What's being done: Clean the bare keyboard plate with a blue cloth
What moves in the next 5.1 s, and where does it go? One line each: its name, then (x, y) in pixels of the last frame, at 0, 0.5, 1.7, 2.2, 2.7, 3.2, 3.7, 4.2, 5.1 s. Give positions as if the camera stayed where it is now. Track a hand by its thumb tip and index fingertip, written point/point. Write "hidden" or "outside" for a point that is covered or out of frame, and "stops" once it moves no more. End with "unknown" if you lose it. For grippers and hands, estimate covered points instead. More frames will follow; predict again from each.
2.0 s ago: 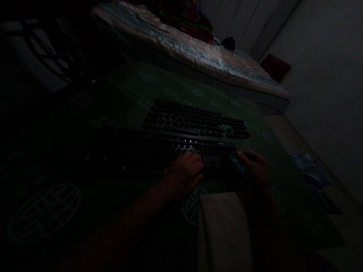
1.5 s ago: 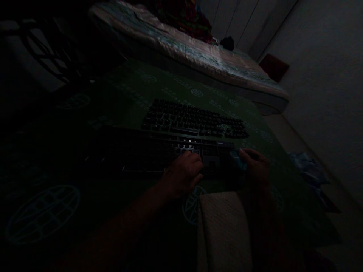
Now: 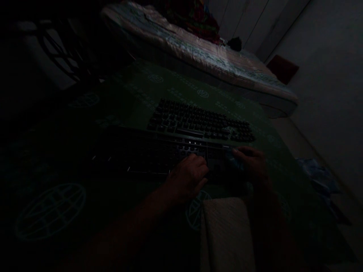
blue cloth: (234, 161) (234, 161) (244, 163) (241, 162) (240, 162) (244, 163) (245, 163) (243, 163) (236, 164)
right hand: (232, 150)/(233, 152) (233, 148)/(234, 150) (245, 151)/(246, 152) (240, 152)/(242, 153) (240, 151)/(240, 151) (243, 153)/(244, 155) (245, 153)/(246, 154) (243, 153)/(244, 154) (234, 161)/(232, 160)

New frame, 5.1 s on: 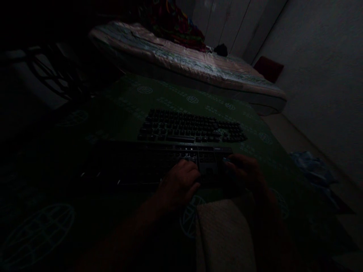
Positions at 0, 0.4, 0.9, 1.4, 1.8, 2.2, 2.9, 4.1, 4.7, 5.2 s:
blue cloth: (229, 166) (228, 168) (224, 172) (226, 167) (221, 165) (221, 166) (221, 164) (212, 164) stops
right hand: (226, 163)/(224, 162) (227, 166)/(225, 165) (223, 169)/(220, 168) (224, 163)/(221, 162) (221, 161)/(219, 160) (219, 161)/(217, 160) (219, 156)/(217, 156) (209, 154)/(210, 155) stops

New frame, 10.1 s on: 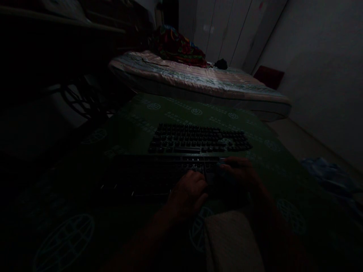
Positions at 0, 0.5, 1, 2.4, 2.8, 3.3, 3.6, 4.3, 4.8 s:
blue cloth: (225, 173) (221, 172) (214, 174) (222, 172) (216, 175) (219, 174) (215, 173) stops
right hand: (221, 165)/(220, 166) (219, 164)/(218, 166) (211, 166)/(212, 170) (218, 162)/(218, 164) (213, 167)/(212, 169) (216, 164)/(217, 166) (212, 165)/(213, 167) (208, 164)/(208, 166) (208, 164)/(208, 166)

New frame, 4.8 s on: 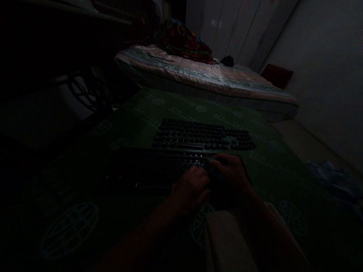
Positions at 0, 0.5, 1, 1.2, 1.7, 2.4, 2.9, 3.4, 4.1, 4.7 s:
blue cloth: (214, 171) (223, 168) (219, 171) (219, 172) (221, 173) (221, 171) (215, 171) (214, 171) (215, 171) (225, 172)
right hand: (210, 160)/(210, 163) (219, 157)/(220, 159) (214, 161)/(216, 163) (215, 162)/(217, 164) (216, 162)/(218, 165) (216, 160)/(218, 162) (211, 161)/(212, 164) (211, 161)/(213, 163) (212, 161)/(213, 164) (219, 161)/(222, 162)

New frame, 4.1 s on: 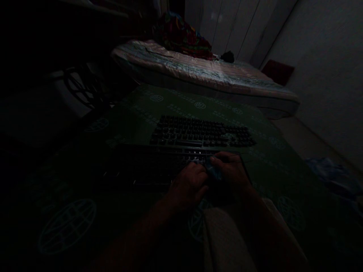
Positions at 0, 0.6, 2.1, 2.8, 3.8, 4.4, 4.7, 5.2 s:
blue cloth: (213, 168) (224, 170) (230, 172) (228, 172) (226, 177) (225, 177) (223, 179) (223, 181)
right hand: (211, 158)/(212, 162) (218, 159)/(221, 160) (225, 161)/(227, 161) (224, 161)/(226, 161) (221, 167)/(223, 168) (220, 168)/(221, 167) (218, 171)/(220, 170) (219, 173)/(220, 173)

